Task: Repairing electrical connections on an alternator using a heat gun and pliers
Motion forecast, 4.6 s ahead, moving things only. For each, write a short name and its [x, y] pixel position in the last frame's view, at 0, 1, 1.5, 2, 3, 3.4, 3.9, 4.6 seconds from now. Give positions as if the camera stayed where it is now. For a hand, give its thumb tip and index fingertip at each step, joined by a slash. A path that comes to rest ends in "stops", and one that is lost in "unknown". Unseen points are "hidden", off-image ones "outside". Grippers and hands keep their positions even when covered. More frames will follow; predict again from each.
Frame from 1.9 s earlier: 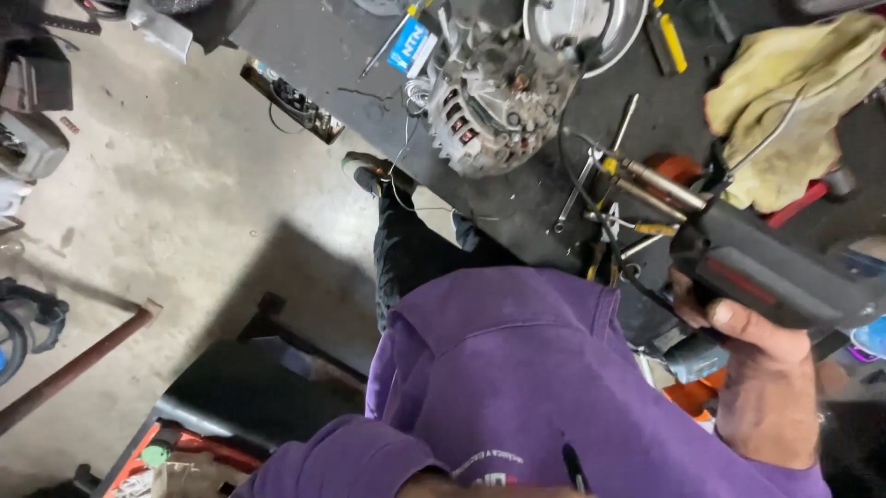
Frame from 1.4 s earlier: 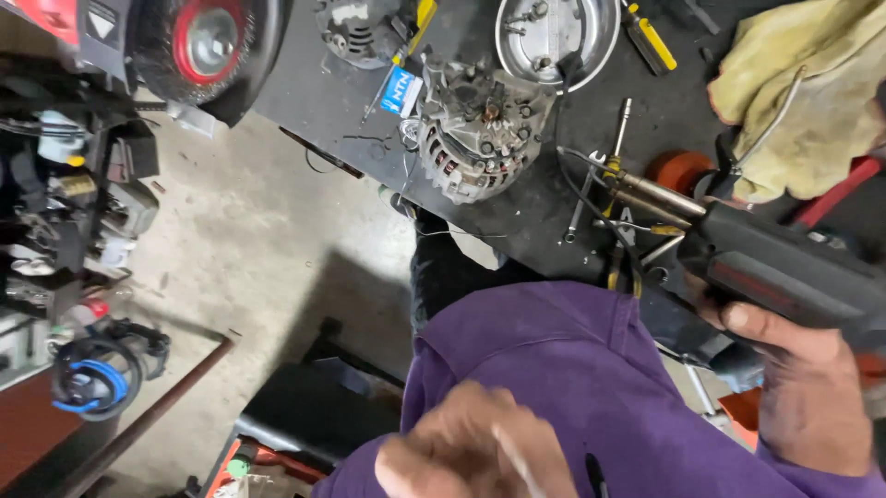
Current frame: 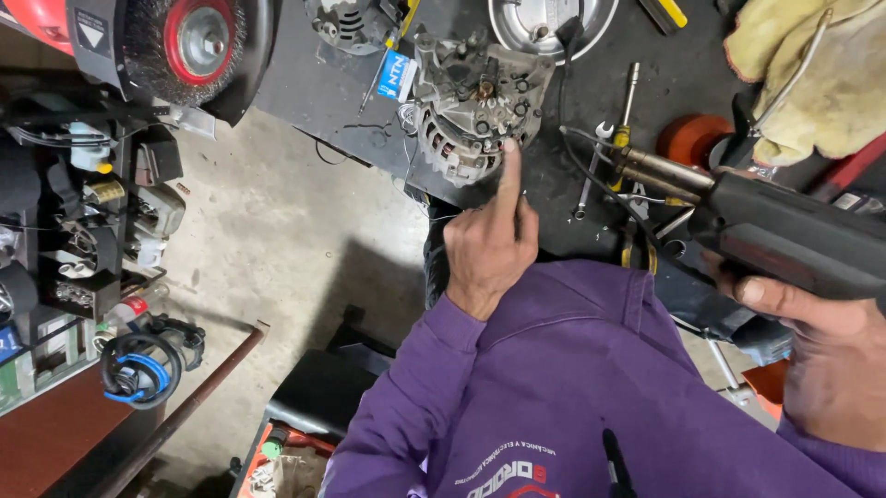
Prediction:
black soldering gun: [782, 232] [761, 232] [746, 220] [750, 221] [768, 220] [742, 218] [728, 201] [703, 190]
thin silver solder wire: [432, 219] [432, 219] [432, 219] [432, 219] [465, 228] [500, 200] [515, 197] [515, 189]
left hand: [517, 199]/[510, 151] [521, 255]/[518, 246] [408, 276]/[408, 288] [440, 261]/[428, 255] [494, 234]/[493, 234] [500, 226]/[500, 216] [495, 228]/[508, 217] [504, 235]/[505, 218]
right hand: [745, 289]/[734, 206] [730, 298]/[712, 182] [718, 281]/[712, 171] [719, 282]/[716, 178] [728, 282]/[732, 176] [708, 282]/[706, 173] [697, 259]/[704, 188] [680, 255]/[666, 163]

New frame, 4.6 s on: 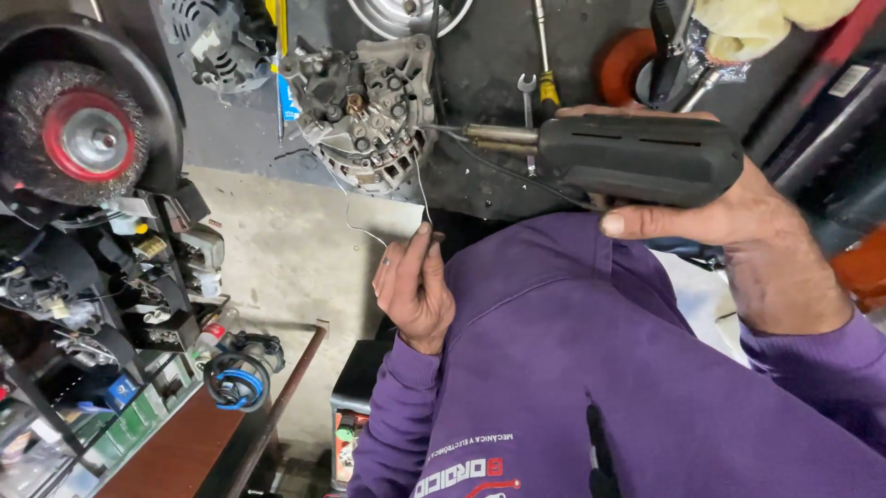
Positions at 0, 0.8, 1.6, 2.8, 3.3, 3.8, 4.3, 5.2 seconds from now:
black soldering gun: [616, 155] [627, 179] [636, 183] [659, 173] [654, 176] [641, 185] [644, 185] [650, 185]
thin silver solder wire: [424, 198] [422, 198] [416, 202] [406, 202] stops
left hand: [430, 244]/[426, 227] [431, 233]/[421, 218] [426, 236]/[421, 220] [423, 235]/[412, 220] [425, 235]/[416, 218] [423, 237]/[415, 216] [428, 233]/[418, 213] [427, 228]/[417, 209]
right hand: [606, 233]/[571, 131] [615, 250]/[590, 131] [616, 255]/[608, 146] [635, 246]/[631, 170] [631, 248]/[620, 181] [617, 257]/[607, 144] [626, 256]/[611, 183] [630, 255]/[612, 182]

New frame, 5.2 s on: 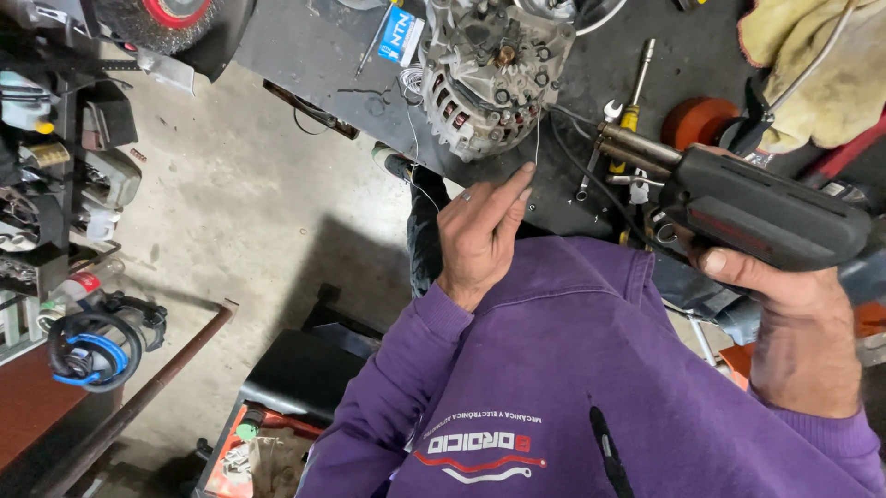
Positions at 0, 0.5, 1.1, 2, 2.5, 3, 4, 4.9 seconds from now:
right hand: [711, 261]/[706, 195] [714, 267]/[713, 157] [709, 264]/[712, 153] [712, 258]/[711, 171] [710, 260]/[712, 154] [711, 257]/[710, 199] [709, 258]/[708, 196] [702, 261]/[704, 185]

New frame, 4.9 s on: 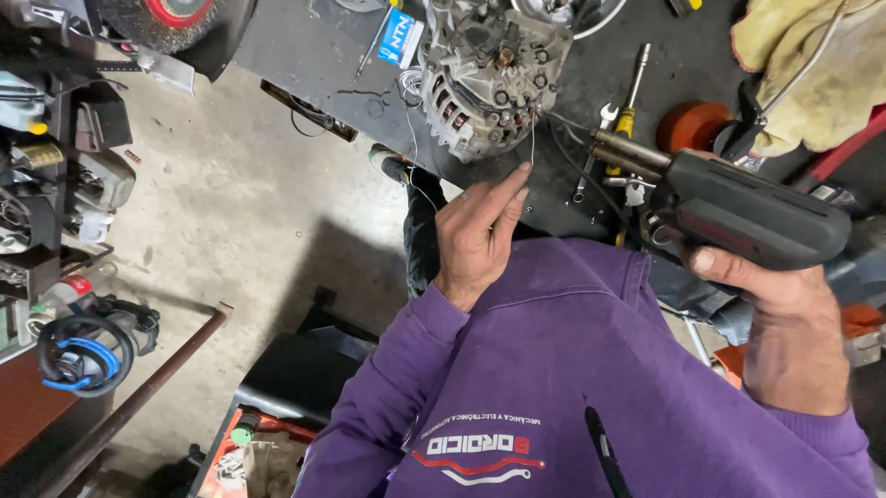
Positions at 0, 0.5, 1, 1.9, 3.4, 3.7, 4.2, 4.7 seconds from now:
left hand: [522, 193]/[524, 168] [522, 190]/[526, 166] [523, 191]/[527, 167] [526, 187]/[531, 163] [525, 183]/[529, 157] [528, 182]/[532, 157] [535, 178]/[535, 152] [538, 176]/[539, 153]
right hand: [698, 262]/[698, 187] [698, 259]/[701, 175] [697, 262]/[701, 154] [707, 261]/[703, 201] [709, 260]/[715, 183] [706, 262]/[706, 183] [710, 260]/[709, 191] [712, 262]/[693, 180]

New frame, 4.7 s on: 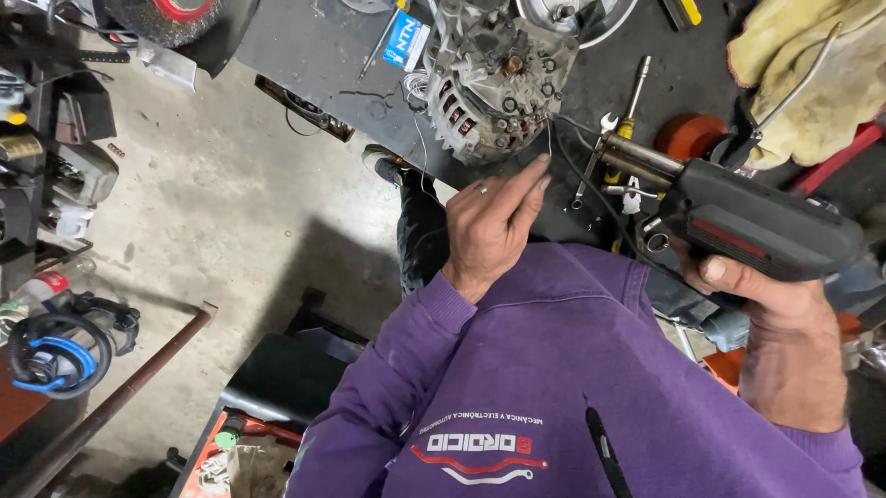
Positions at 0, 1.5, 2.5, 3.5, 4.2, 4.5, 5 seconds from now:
black soldering gun: [748, 214] [735, 210] [744, 202] [742, 199] [741, 197] [751, 199] [742, 199]
right hand: [712, 271]/[693, 191] [709, 265]/[685, 187] [733, 254]/[692, 193] [730, 254]/[692, 190] [731, 249]/[690, 192] [740, 255]/[698, 192] [731, 251]/[690, 194]

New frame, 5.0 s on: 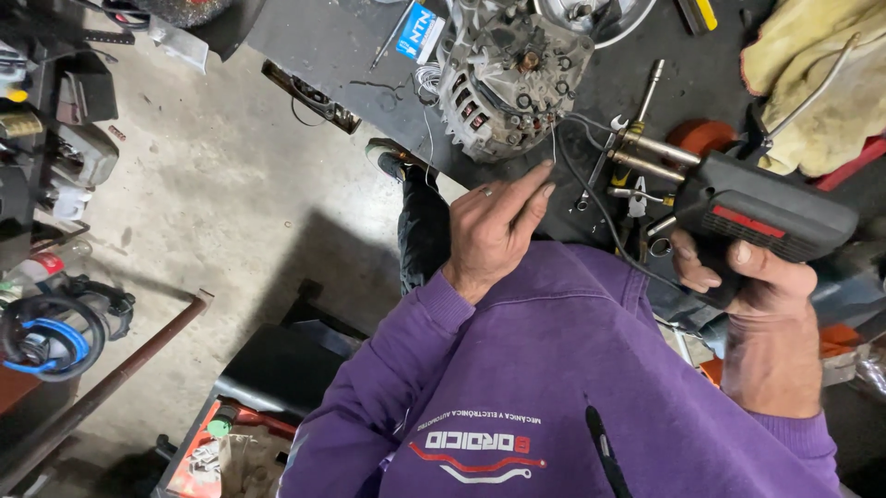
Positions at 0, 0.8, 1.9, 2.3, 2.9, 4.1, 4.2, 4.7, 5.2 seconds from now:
black soldering gun: [753, 203] [757, 208] [756, 207] [757, 208] [762, 209] [749, 224] [745, 221] [762, 225] [749, 223]
left hand: [548, 187]/[548, 167] [550, 178]/[553, 156] [555, 178]/[557, 153] [553, 175]/[556, 150] [551, 175]/[556, 151] [541, 176]/[541, 154] stops
right hand: [740, 256]/[700, 197] [743, 262]/[704, 199] [743, 260]/[699, 199] [744, 260]/[699, 200] [736, 261]/[701, 205] [704, 279]/[721, 175] [704, 274]/[716, 178] [712, 279]/[734, 179] [700, 278]/[717, 175]

